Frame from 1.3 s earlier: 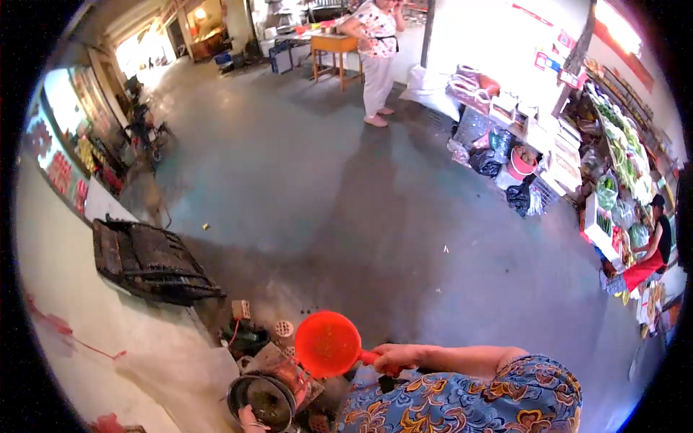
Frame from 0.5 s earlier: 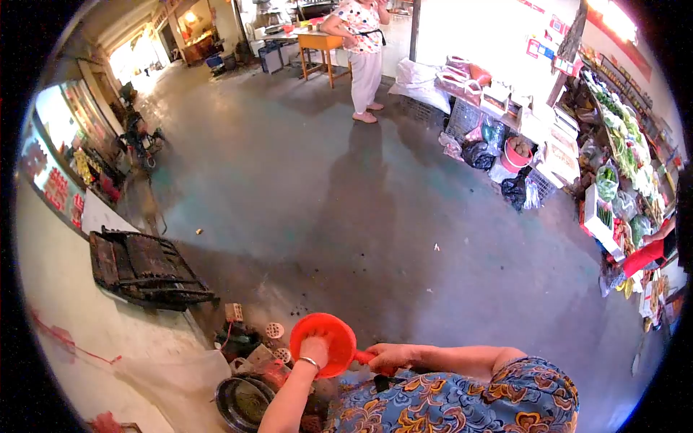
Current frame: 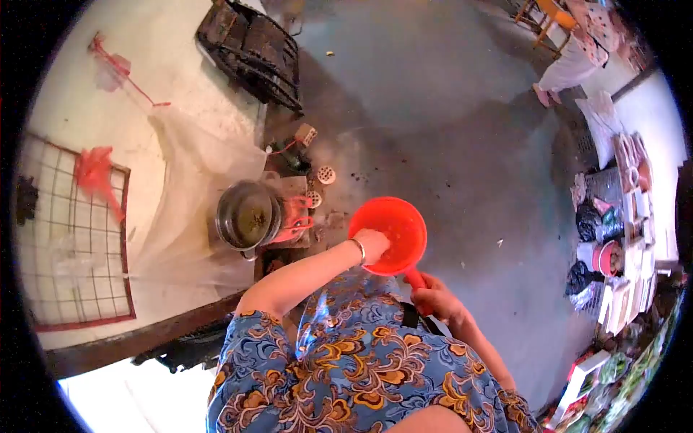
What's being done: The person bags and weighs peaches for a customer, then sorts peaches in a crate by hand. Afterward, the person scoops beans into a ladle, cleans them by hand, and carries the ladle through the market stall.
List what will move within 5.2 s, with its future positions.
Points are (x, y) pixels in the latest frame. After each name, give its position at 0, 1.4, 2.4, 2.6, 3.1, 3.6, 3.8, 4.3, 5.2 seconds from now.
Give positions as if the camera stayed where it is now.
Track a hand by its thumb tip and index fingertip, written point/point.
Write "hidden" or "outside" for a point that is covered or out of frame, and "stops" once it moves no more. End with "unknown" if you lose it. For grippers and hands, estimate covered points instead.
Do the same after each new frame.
red plastic ladle: (388, 236) (387, 245) (352, 234) (343, 233) (328, 218) (336, 213) (340, 211) (373, 225) (428, 281)
handful of beans: hidden hidden (361, 255) (355, 257) (274, 212) hidden hidden hidden hidden
left hand: (374, 254)/(376, 254) (395, 265)/(390, 266) (372, 244)/(374, 257) (366, 249)/(365, 256) (271, 195)/(278, 200) (245, 195)/(245, 191) (277, 188)/(279, 176) (361, 216)/(376, 211) (389, 256)/(391, 250)
right hand: (413, 295)/(405, 282) (409, 301)/(404, 295) (376, 290)/(373, 281) (364, 286)/(363, 278) (344, 273)/(342, 263) (342, 270)/(339, 262) (343, 273)/(342, 259) (360, 285)/(361, 277) (412, 298)/(411, 306)

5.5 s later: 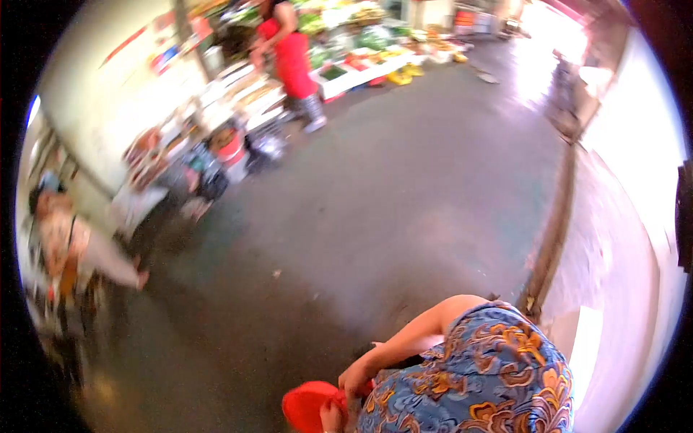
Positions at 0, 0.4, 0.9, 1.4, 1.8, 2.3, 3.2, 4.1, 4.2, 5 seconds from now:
red plastic ladle: (314, 407) (306, 428) outside outside outside outside (320, 432) outside outside outside
left hand: (334, 400)/(334, 397) (333, 413)/(335, 409) (331, 432)/(341, 429) outside outside outside/(325, 432) (350, 416)/(347, 414) (357, 426)/(358, 425) (357, 426)/(358, 424) outside
right hand: (353, 402)/(356, 399) (349, 412)/(346, 412) (361, 431)/(359, 430) outside outside (354, 428)/(351, 428) (352, 407)/(353, 409) (357, 420)/(359, 421) (358, 420)/(360, 421) (362, 431)/(363, 432)

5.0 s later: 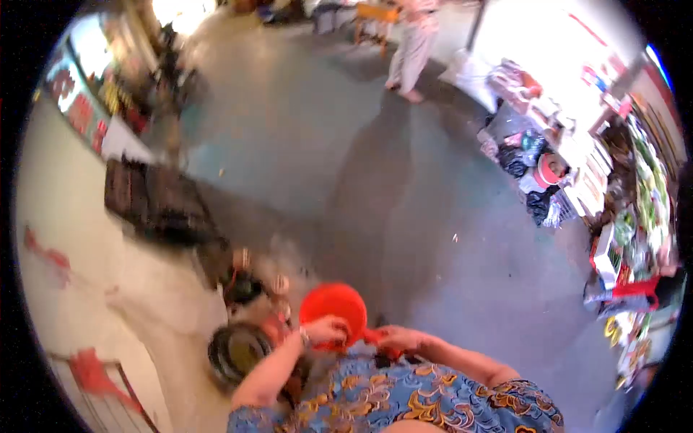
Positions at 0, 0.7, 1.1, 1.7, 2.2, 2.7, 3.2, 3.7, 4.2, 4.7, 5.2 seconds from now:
red plastic ladle: (334, 315) (304, 317) (306, 306) (335, 309) (360, 306) (365, 305) (373, 298) (371, 294) (369, 294) (389, 296) (389, 290)
left hand: (346, 339)/(350, 338) (248, 340)/(246, 336) (245, 332)/(240, 322) (325, 308)/(324, 309) (346, 312)/(344, 313) (348, 316)/(346, 317) (360, 308)/(359, 302) (247, 332)/(237, 327) (357, 307)/(357, 296) (364, 312)/(362, 311) (391, 301)/(393, 294)
right hand: (377, 349)/(367, 347) (350, 347)/(342, 341) (348, 344)/(340, 337) (366, 342)/(363, 342) (393, 337)/(388, 337) (399, 337)/(393, 336) (406, 331)/(400, 329) (407, 329)/(402, 328) (404, 328)/(400, 327) (417, 327)/(418, 331) (410, 337)/(401, 331)

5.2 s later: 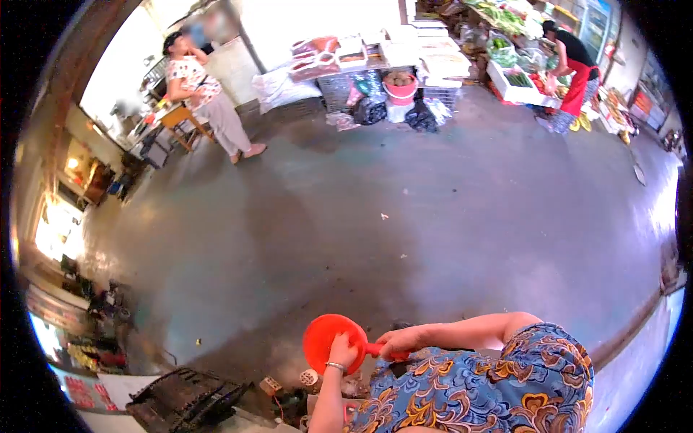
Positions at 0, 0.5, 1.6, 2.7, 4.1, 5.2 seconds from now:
red plastic ladle: (335, 344) (403, 283) (517, 140) (479, 59) (451, 39) (445, 48)
left hand: (354, 342)/(350, 335) (384, 300)/(386, 288) (396, 206)/(395, 209) (429, 117)/(429, 118) (433, 58)/(435, 57) (419, 60)/(416, 58)
right hand: (384, 359)/(377, 359) (438, 318)/(428, 317) (526, 161)/(521, 162) (492, 65)/(489, 68) (463, 39)/(460, 43) (455, 47)/(453, 50)

